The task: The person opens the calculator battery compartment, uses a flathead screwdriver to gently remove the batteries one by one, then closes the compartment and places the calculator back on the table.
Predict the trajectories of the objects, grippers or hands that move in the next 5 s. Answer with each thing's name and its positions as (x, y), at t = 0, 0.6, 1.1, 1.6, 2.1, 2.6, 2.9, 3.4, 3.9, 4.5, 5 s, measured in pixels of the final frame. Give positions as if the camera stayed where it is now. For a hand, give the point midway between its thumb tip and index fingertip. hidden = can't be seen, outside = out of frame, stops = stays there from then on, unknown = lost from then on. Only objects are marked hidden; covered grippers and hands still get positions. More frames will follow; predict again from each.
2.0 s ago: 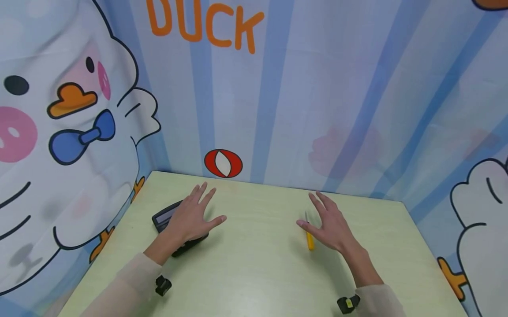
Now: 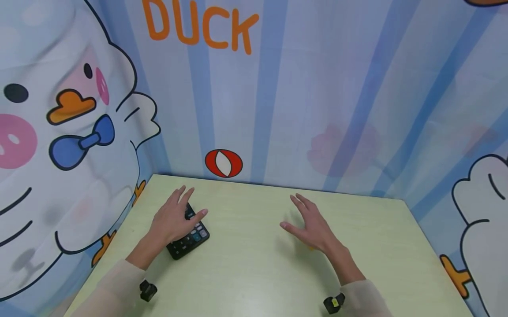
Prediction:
left hand: (203, 196) (190, 195) (183, 196) (178, 198) (173, 201) (167, 203) (168, 204) (167, 203) (164, 202) (160, 207) (163, 213)
right hand: (283, 205) (275, 207) (268, 207) (261, 207) (252, 207) (242, 207) (237, 207) (227, 210) (219, 215) (212, 218) (207, 219)

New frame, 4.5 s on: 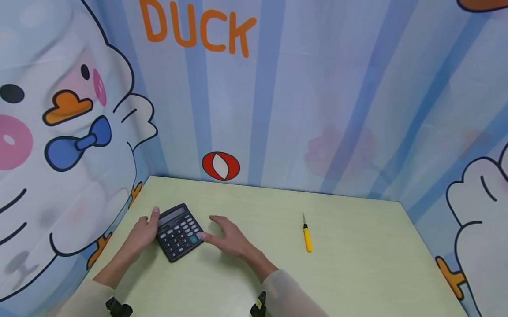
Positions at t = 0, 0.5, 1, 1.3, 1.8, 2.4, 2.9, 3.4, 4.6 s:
black calculator: (179, 232) (179, 232) (178, 233) (178, 233) (179, 233) (180, 233) (183, 231) (189, 226) (205, 216)
left hand: (157, 208) (160, 214) (161, 213) (162, 213) (161, 212) (163, 211) (164, 208) (169, 203) (186, 195)
right hand: (209, 219) (205, 220) (200, 223) (198, 224) (200, 221) (202, 219) (204, 216) (210, 211) (226, 204)

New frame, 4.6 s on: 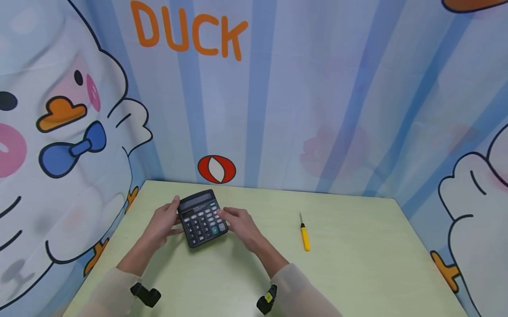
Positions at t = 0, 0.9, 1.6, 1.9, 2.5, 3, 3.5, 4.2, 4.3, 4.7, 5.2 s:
black calculator: (202, 218) (221, 212) (231, 210) (236, 210) (240, 210) (243, 210) (247, 208) stops
left hand: (182, 197) (202, 193) (212, 191) (217, 190) (222, 189) (225, 192) (230, 191) stops
right hand: (223, 205) (237, 199) (246, 197) (251, 195) (258, 195) (263, 194) (267, 195) stops

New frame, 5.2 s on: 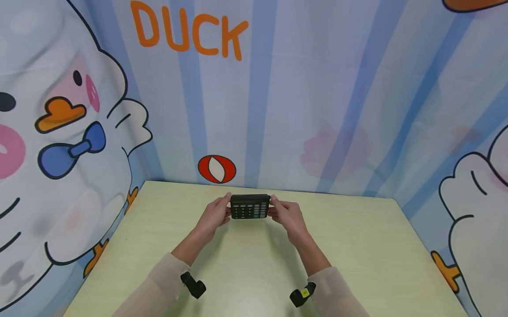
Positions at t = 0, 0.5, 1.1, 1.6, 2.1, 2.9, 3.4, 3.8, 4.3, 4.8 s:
black calculator: (250, 206) (250, 206) (249, 207) (251, 214) (252, 217) (252, 221) (252, 225) stops
left hand: (232, 194) (233, 196) (232, 199) (235, 201) (237, 205) (238, 211) (239, 218) stops
right hand: (269, 197) (268, 199) (266, 202) (266, 203) (267, 208) (268, 214) (268, 219) stops

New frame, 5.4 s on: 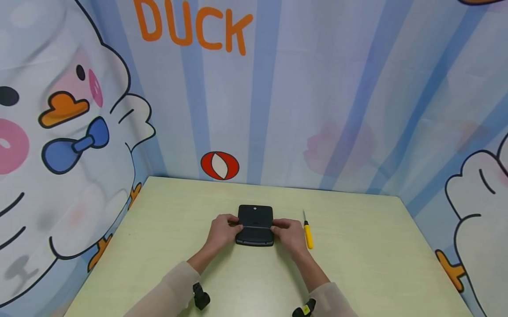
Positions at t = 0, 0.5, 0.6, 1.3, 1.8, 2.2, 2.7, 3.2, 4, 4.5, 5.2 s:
left hand: (241, 218) (242, 218) (243, 216) (252, 217) (257, 218) stops
right hand: (271, 218) (271, 218) (271, 217) (268, 216) (263, 217) (258, 218) stops

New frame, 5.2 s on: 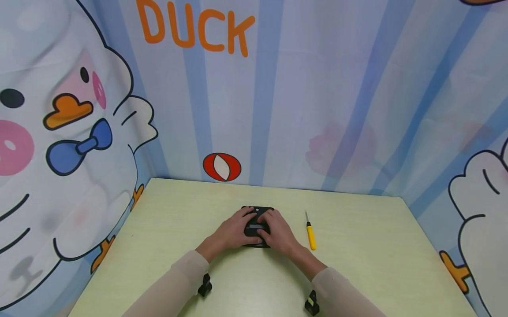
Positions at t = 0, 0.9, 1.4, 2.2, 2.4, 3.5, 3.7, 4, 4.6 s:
black battery cover: (256, 225) (257, 225) (258, 225) (258, 224) (258, 224) (266, 221) (268, 221) (270, 221) (275, 221)
right hand: (257, 221) (255, 222) (254, 222) (257, 220) (257, 220) (262, 216) (263, 216) (265, 216) (268, 217)

